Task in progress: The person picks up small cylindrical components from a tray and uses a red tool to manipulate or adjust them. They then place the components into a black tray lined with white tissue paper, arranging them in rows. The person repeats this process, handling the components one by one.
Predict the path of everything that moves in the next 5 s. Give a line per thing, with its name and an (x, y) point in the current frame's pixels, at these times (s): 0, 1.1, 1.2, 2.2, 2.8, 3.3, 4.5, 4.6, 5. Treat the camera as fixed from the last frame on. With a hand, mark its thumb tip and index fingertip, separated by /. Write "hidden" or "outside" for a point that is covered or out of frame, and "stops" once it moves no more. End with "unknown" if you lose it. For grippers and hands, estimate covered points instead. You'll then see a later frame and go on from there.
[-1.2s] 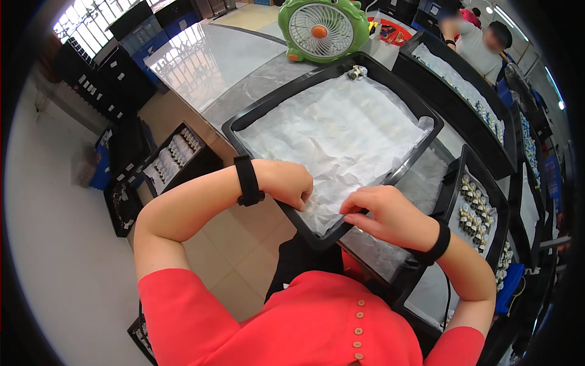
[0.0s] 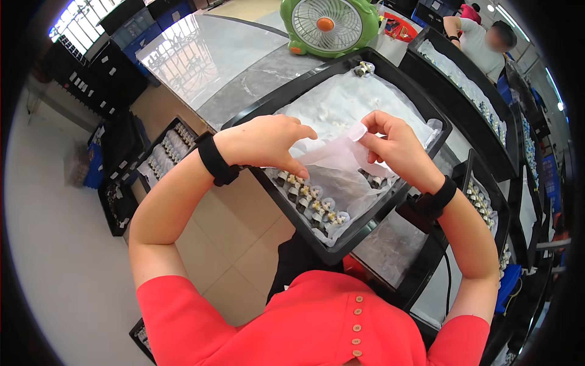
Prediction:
white tissue paper sheet: (347, 128) (352, 122) (351, 127) (355, 129) (345, 142) (345, 144) (345, 142) (347, 144) (355, 148)
left hand: (306, 172)/(310, 139) (305, 193)/(312, 164) (291, 162)/(297, 158) (280, 160)/(289, 136) (261, 123)/(275, 123) (262, 124)/(267, 122) (255, 128)/(265, 125) (259, 124)/(269, 120) (281, 96)/(285, 86)
right hand: (359, 136)/(360, 136) (389, 124)/(385, 127) (387, 135)/(382, 136) (391, 156)/(384, 154) (360, 211)/(351, 207) (333, 237)/(333, 230) (341, 250)/(336, 232) (342, 249)/(336, 230) (347, 245)/(340, 215)

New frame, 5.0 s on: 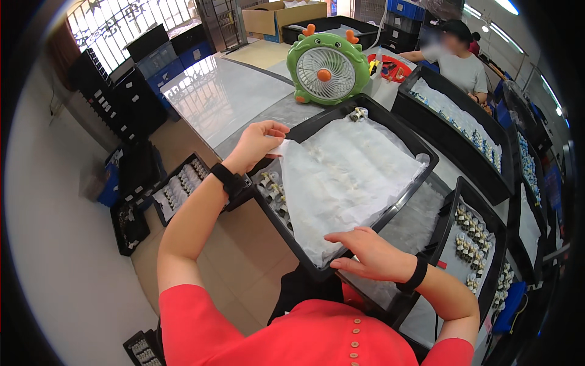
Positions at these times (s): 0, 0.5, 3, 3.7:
white tissue paper sheet: (343, 183) (346, 173) (344, 186) (335, 167)
left hand: (284, 140)/(287, 131) (295, 127)/(299, 118) (398, 171)/(391, 164) (395, 177)/(400, 160)
right hand: (335, 266)/(330, 240) (329, 264)/(332, 224) unknown

